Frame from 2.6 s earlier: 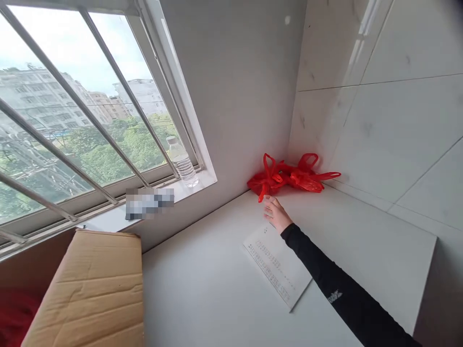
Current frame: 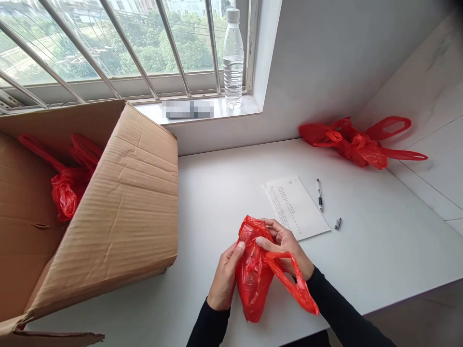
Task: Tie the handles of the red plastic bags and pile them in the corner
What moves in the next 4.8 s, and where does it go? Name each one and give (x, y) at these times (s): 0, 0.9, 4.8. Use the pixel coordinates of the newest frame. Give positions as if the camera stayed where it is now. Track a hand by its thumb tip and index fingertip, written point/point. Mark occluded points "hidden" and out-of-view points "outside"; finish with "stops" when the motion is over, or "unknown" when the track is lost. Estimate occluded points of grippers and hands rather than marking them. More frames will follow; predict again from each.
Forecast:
red plastic bag: (254, 268) (249, 270) (247, 274)
left hand: (246, 244)/(255, 246) (241, 245)/(242, 242) (241, 250)/(244, 247)
right hand: (259, 239)/(256, 225) (259, 242)/(253, 230) (313, 261)/(310, 290)

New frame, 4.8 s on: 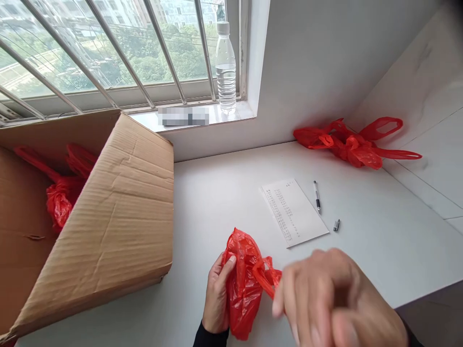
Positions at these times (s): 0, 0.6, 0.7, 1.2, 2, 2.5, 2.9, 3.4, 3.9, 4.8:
red plastic bag: (243, 282) (254, 286) (248, 285) (252, 296) (246, 286) (246, 277) (252, 268) (248, 268) (246, 273) (248, 262)
left hand: (237, 257)/(240, 254) (248, 260)/(254, 252) (245, 258)/(250, 248) (251, 261)/(256, 251) (242, 255)/(248, 249) (247, 260)/(248, 253) (252, 269)/(248, 249) (247, 264)/(243, 255) (243, 259)/(245, 250) (234, 261)/(245, 255)
right hand: (302, 268)/(301, 299) (256, 238)/(249, 237) (255, 248)/(247, 237) (251, 244)/(249, 249) (255, 267)/(251, 266) (257, 257)/(252, 252) (261, 244)/(264, 249) (254, 260)/(254, 249) (251, 265)/(251, 250) (254, 264)/(248, 252)

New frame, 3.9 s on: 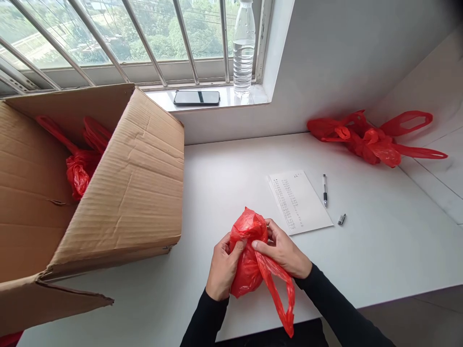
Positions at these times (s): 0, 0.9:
red plastic bag: (248, 251) (251, 241)

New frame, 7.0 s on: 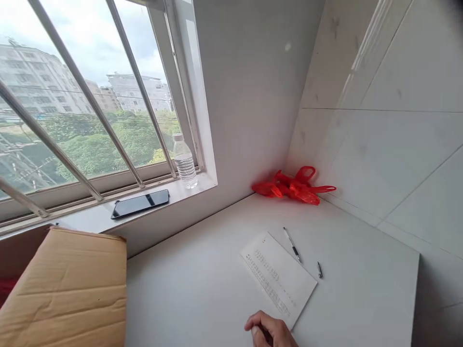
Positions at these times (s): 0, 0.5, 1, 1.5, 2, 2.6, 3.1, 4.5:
red plastic bag: (268, 189) (268, 187) (266, 244) outside outside outside outside outside

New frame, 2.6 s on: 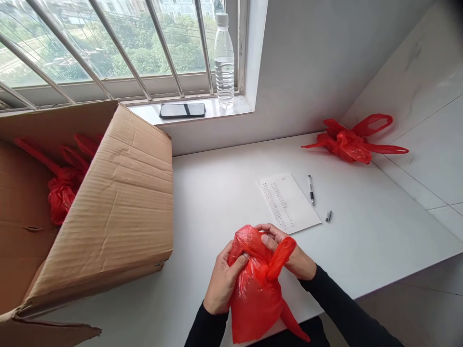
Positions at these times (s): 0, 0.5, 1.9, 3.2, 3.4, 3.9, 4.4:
red plastic bag: (255, 283) (255, 280) (254, 270) (254, 270) (253, 271) (253, 270) (252, 266)
left hand: (250, 254)/(251, 238) (247, 246)/(254, 243) (244, 246)/(250, 255) (251, 268)/(250, 249) (252, 264)/(250, 249) (250, 259)/(254, 251) (243, 253)/(251, 258)
right hand: (262, 238)/(255, 232) (262, 239)/(256, 228) (263, 241)/(256, 237) (261, 245)/(255, 236) (259, 258)/(251, 240) (257, 256)/(249, 236) (257, 259)/(250, 241)

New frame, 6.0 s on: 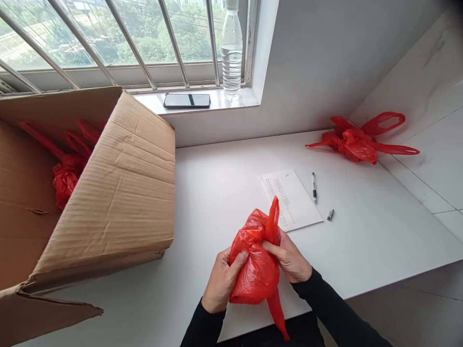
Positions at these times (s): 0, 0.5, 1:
red plastic bag: (255, 258) (252, 247) (255, 248)
left hand: (248, 250)/(254, 249) (248, 254)/(248, 245) (255, 260)/(253, 242)

